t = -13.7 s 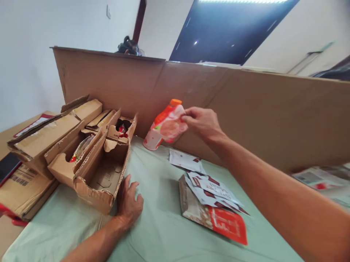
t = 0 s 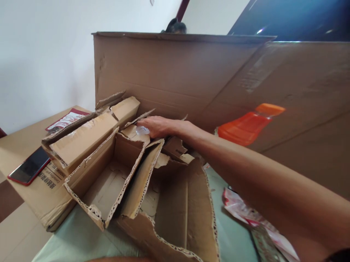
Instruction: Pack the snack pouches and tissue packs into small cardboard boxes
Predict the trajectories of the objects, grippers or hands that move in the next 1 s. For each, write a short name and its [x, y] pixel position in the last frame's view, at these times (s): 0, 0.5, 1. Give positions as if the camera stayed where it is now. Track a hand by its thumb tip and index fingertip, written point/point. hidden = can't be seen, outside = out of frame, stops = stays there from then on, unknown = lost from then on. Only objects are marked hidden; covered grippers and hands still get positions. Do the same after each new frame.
small purple tissue pack: [142, 132] [146, 126] [194, 109]
right hand: [148, 135]/[139, 133] [156, 131]/[147, 123] [221, 132]/[225, 107]

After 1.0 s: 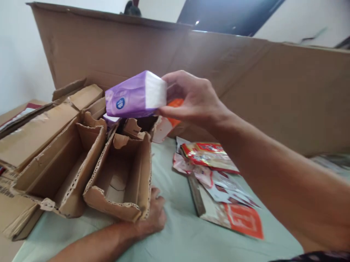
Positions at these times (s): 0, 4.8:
small purple tissue pack: [136, 96] [180, 139]

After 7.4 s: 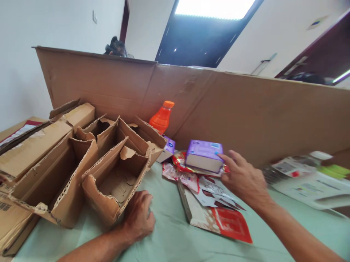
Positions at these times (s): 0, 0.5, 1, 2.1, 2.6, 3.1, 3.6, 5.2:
white and brown snack pouch: hidden hidden hidden hidden hidden [53, 143] [48, 142] [201, 158]
open torn cardboard box: [116, 180] [117, 182] [112, 184] [107, 187] stops
long cardboard box with lid flap: [34, 151] [34, 151] [34, 151] [34, 151] [26, 155] [29, 162] [21, 154] [21, 154]
left hand: [150, 216]/[156, 200] [148, 214]/[150, 192] [150, 216]/[151, 198] [51, 201]/[59, 178] [19, 173]/[22, 155] [31, 163]/[39, 160] [44, 164]/[39, 161] [286, 122]/[267, 114]
right hand: [219, 169]/[208, 150] [148, 155]/[147, 155] [130, 174]/[124, 169] [121, 174]/[119, 168] [124, 174]/[121, 170] [125, 175]/[121, 171] [125, 175]/[121, 171] [122, 165]/[122, 160]

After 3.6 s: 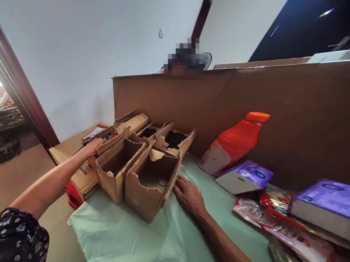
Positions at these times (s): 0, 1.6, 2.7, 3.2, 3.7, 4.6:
white and brown snack pouch: [109, 137] [349, 211] hidden outside outside hidden
yellow snack pouch with red edges: hidden hidden hidden [112, 123] [254, 89] hidden
left hand: [109, 150]/[106, 147] outside unknown
right hand: [174, 184]/[170, 180] [171, 172]/[173, 168] [181, 182]/[175, 180] [179, 180]/[173, 179] [172, 171]/[173, 168] [181, 182]/[175, 181]

